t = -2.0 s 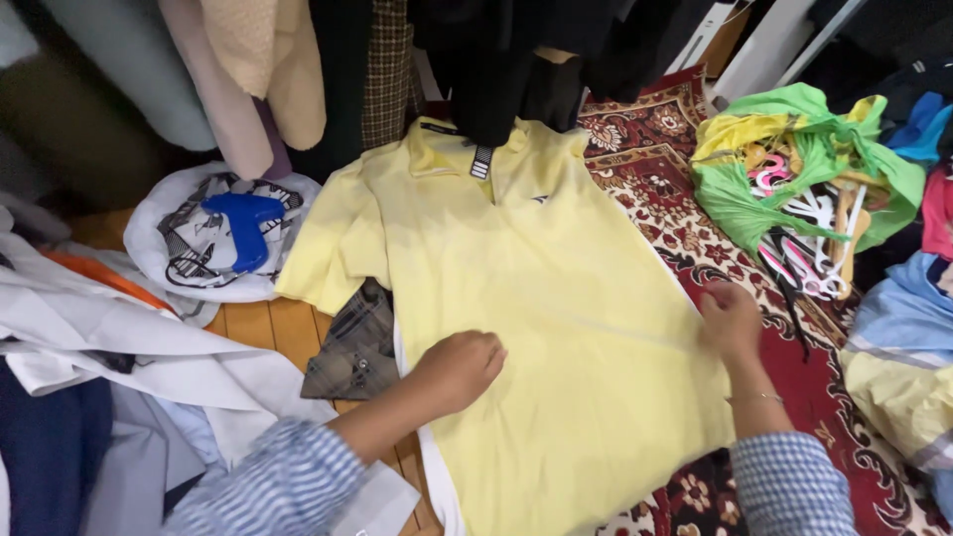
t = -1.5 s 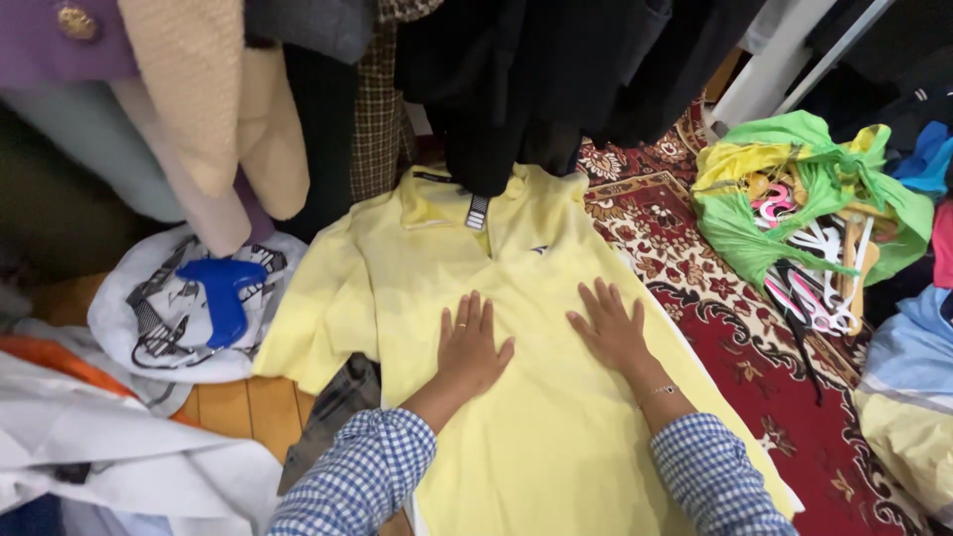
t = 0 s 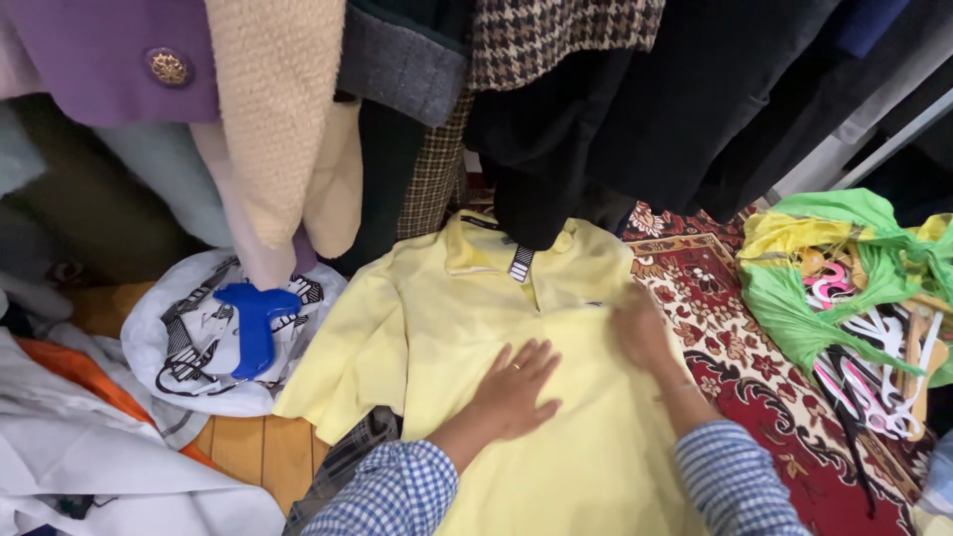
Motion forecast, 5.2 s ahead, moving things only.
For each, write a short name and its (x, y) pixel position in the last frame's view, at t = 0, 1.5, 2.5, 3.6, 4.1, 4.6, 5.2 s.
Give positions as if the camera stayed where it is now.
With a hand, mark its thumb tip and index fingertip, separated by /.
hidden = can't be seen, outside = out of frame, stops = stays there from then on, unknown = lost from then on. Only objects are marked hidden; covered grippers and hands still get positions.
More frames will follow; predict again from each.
yellow polo shirt: (554, 424) (554, 392) (554, 387) (547, 384) (545, 390) (545, 390) (547, 429)
left hand: (559, 400)/(558, 354) (528, 331)/(506, 296) (526, 331)/(503, 294) (517, 329)/(503, 295) (522, 329)/(507, 296) (496, 302)/(500, 297) (375, 380)/(403, 316)
right hand: (616, 310)/(615, 304) (539, 260)/(553, 245) (566, 269)/(557, 259) (574, 237)/(569, 227) (539, 257)/(563, 233) (557, 365)/(564, 326) outside

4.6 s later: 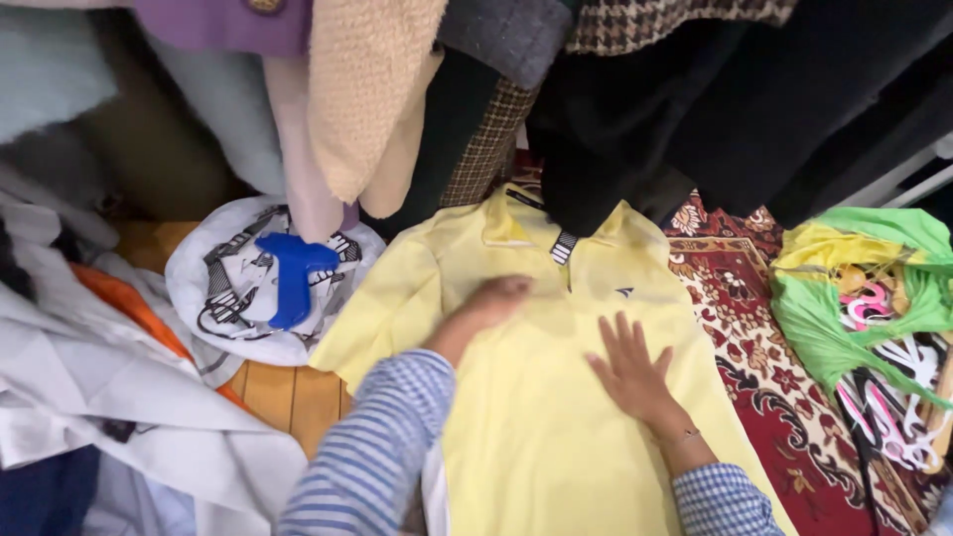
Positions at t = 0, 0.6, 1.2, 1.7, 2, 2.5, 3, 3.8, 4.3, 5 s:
yellow polo shirt: (569, 380) (570, 417) (577, 450) stops
left hand: (530, 285)/(534, 279) (401, 347)/(436, 287) (497, 435)/(504, 385) outside outside outside outside outside/(498, 518) (236, 428)/(233, 406) outside
right hand: (586, 355)/(597, 316) outside/(480, 518) outside outside/(699, 498) outside outside outside outside (260, 490)/(262, 403) outside

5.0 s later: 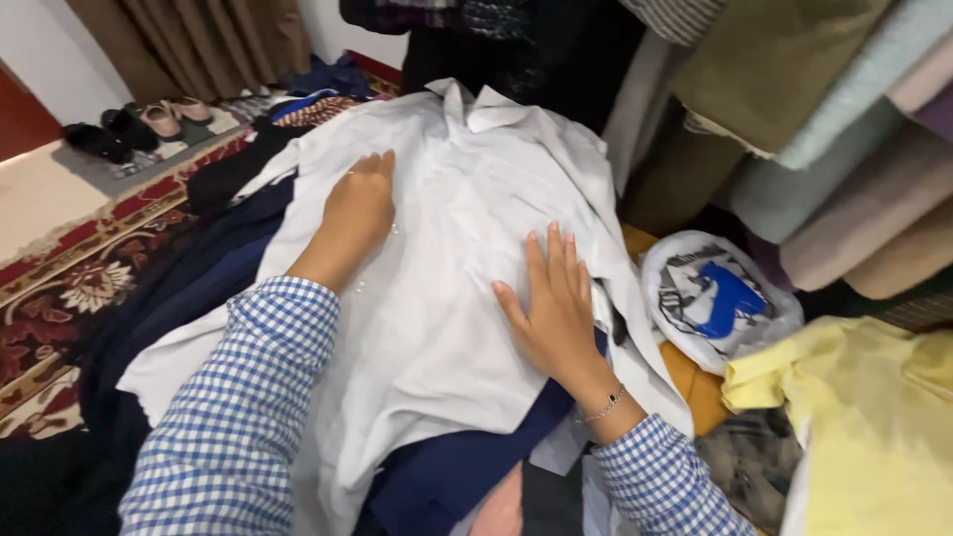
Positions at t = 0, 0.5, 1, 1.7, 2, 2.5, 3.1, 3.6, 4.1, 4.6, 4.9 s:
white button-up shirt: (424, 275) (408, 261) (430, 269) (465, 310) (515, 349) (626, 379) (793, 426) (894, 416) (809, 472) (751, 517) (733, 520)
left hand: (378, 185)/(389, 153) (362, 206)/(372, 186) (357, 221)/(360, 204) (352, 210)/(365, 212) (421, 328)/(426, 267) (536, 296)/(554, 266) (685, 318)/(706, 272) (776, 277)/(817, 218) (632, 370)/(682, 368) (583, 461)/(613, 460) (542, 473)/(572, 460)
right hand: (497, 286)/(533, 238) (504, 283)/(517, 244) (527, 329)/(526, 298) (593, 360)/(597, 378) (660, 416)/(668, 387) (852, 451)/(861, 416) outside outside outside outside outside

